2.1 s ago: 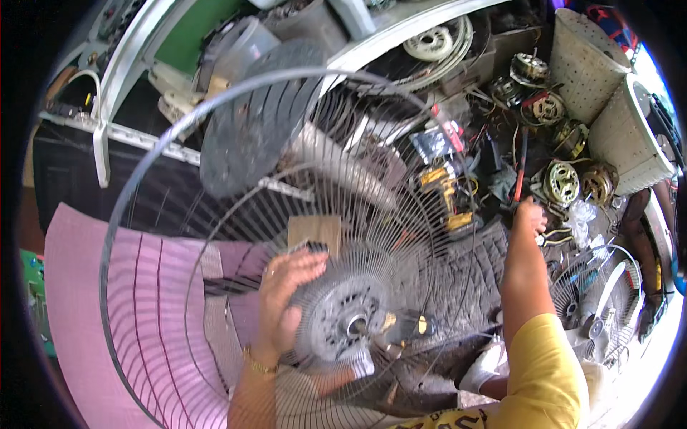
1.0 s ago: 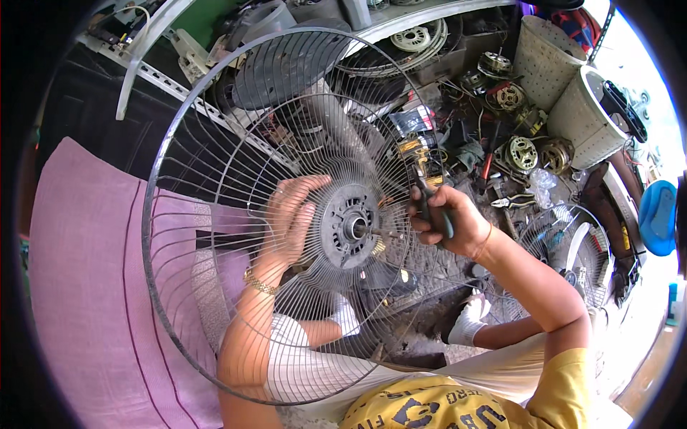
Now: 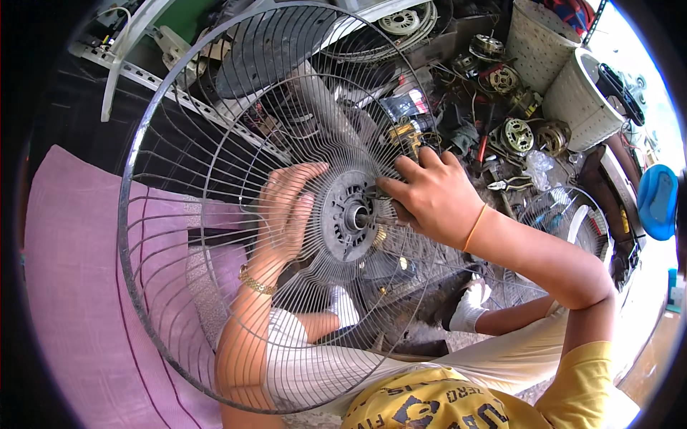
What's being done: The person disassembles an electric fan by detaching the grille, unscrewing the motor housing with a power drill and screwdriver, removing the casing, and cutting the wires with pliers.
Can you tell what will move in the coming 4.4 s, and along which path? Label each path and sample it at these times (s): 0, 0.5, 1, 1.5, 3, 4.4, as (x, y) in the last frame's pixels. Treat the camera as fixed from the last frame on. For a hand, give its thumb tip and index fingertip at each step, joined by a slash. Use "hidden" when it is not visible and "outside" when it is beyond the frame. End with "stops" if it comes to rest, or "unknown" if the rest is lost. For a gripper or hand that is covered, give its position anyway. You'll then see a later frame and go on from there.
rear wire fan grille: (306, 209) (303, 210) (304, 212) (308, 210) (427, 175) (571, 379)
black fan motor housing: (346, 214) (346, 215) (347, 215) (343, 218) (343, 221) (328, 211)
dark-handled pliers: (395, 198) (378, 190) (382, 244) (370, 241) (535, 291) hidden
left hand: (315, 196)/(321, 171) (317, 197)/(324, 170) (314, 199)/(322, 173) (313, 194)/(321, 171) (310, 200)/(318, 161) (290, 196)/(302, 162)
right hand: (402, 209)/(388, 187) (393, 191)/(402, 179) (395, 259)/(389, 243) (388, 257)/(377, 240) (546, 302)/(542, 266) (527, 322)/(534, 314)

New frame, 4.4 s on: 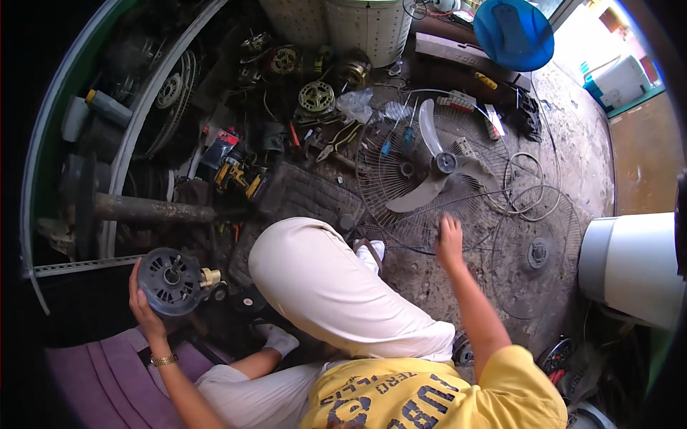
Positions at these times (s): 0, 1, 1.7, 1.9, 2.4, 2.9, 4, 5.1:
black fan motor housing: (172, 281) (177, 271) (174, 276) (173, 281) (171, 283) (169, 284) (174, 274) (160, 304)
grey three-blade fan propeller: (444, 164) (449, 162) (498, 168) (484, 160) (442, 162) stops
front wire fan grille: (413, 174) (413, 174) (413, 174) (413, 174) (413, 174) (418, 170) (437, 155) (530, 215)
left hand: (139, 289)/(142, 262) (142, 280)/(146, 253) (139, 285)/(143, 259) (139, 290)/(143, 264) (140, 292)/(142, 267) (137, 294)/(139, 269) (146, 280)/(148, 257) (137, 310)/(138, 285)
right hand: (442, 238)/(443, 226) (443, 168)/(463, 151) (514, 172)/(487, 163) (507, 162)/(487, 161) (471, 206)/(474, 198) (413, 178)/(408, 162) (449, 238)/(449, 232) (425, 229)/(421, 225)

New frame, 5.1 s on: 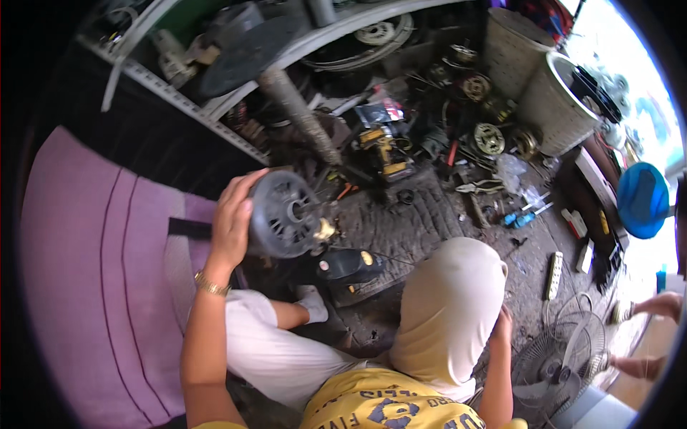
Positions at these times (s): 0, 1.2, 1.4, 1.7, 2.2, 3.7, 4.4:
black fan motor housing: (282, 214) (324, 163) (321, 160) (331, 154) (324, 209) (385, 205) (383, 187)
yellow and black cordless drill: (384, 150) (384, 150) (384, 150) (384, 150) (384, 150) (384, 150) (402, 111)
small round black fan cap: (406, 197) (420, 136) hidden hidden hidden hidden hidden
left hand: (251, 201)/(264, 175) (301, 142)/(296, 142) (305, 144)/(292, 142) (324, 150)/(310, 133) (335, 156)/(321, 146) (369, 193)/(374, 184) (386, 198)/(377, 177)
right hand: (498, 306)/(496, 300) (412, 210)/(412, 192) (426, 195)/(434, 180) (389, 208)/(391, 174) (339, 269)/(329, 239) (406, 154)/(411, 142) (408, 106)/(407, 108)

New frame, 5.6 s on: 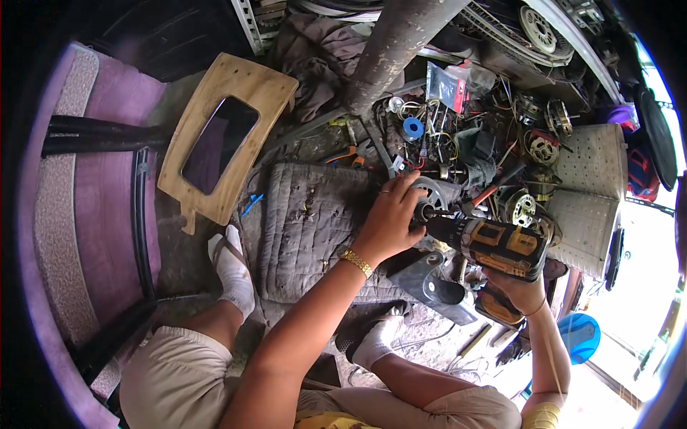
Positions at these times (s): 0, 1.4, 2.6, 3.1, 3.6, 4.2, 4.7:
black fan motor housing: (427, 206) (427, 205) (424, 220) (421, 221) (415, 220) (414, 213) (410, 216)
yellow and black cordless drill: (499, 249) (498, 236) (515, 222) (514, 209) (529, 231) (479, 234) (482, 247)
left hand: (421, 229)/(425, 194) (425, 228)/(423, 198) (423, 194)/(434, 202) (422, 192)/(437, 193) (429, 213)/(435, 206) (380, 184)/(383, 183) (383, 195)/(391, 182)
right hand: (482, 277)/(489, 249) (481, 267)/(482, 238) (499, 248)/(503, 220) (497, 235)/(493, 218) (515, 258)/(518, 226) (482, 247)/(490, 213) (410, 257)/(446, 198)

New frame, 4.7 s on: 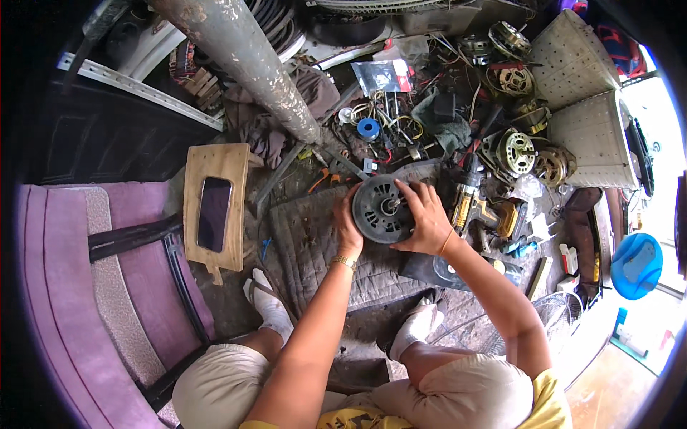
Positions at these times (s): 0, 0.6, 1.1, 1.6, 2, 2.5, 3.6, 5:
black fan motor housing: (384, 209) (386, 212) (399, 205) (391, 217) (397, 244) (417, 264) (443, 336) (393, 268)
left hand: (350, 201)/(358, 186) (367, 195)/(372, 179) (362, 187)/(369, 183) (338, 198)/(343, 194) (322, 235)/(325, 226) (384, 272)/(375, 257) (372, 347)/(369, 364) (338, 248)/(356, 242)
right hand: (398, 246)/(401, 179) (378, 174)/(387, 173) (418, 182)/(424, 166) (425, 245)/(433, 217) (438, 256)/(431, 251) (467, 274)/(449, 258) (469, 336)/(463, 311) (431, 268)/(430, 278)

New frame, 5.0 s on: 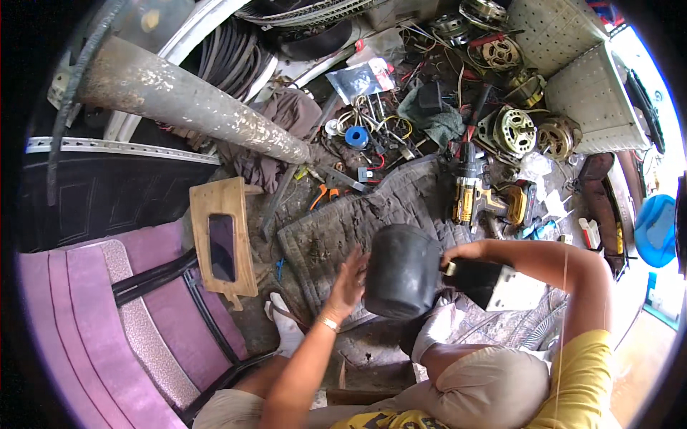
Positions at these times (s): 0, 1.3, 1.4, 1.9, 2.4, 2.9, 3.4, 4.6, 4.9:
black fan motor housing: (403, 271) (448, 230) (451, 228) (446, 225) (442, 223) (447, 220) (448, 222) (432, 229) (441, 238)
yellow and black cordless drill: (483, 199) (511, 171) (529, 170) (554, 256) (543, 264) (537, 248) (568, 248) (507, 190) (507, 190)
left hand: (342, 261)/(361, 250) (440, 233)/(439, 199) (442, 231)/(440, 198) (462, 230)/(439, 202) (461, 227)/(439, 201) (460, 229)/(444, 199) (462, 232)/(461, 210) (391, 203)/(405, 186) (398, 205)/(415, 198)
right hand: (441, 267)/(442, 277) (520, 200)/(519, 151) (528, 201)/(533, 152) (537, 286)/(546, 252) (530, 297)/(533, 263) (527, 283)/(521, 247) (556, 282)/(559, 232) (437, 264)/(446, 196) (454, 277)/(458, 211)

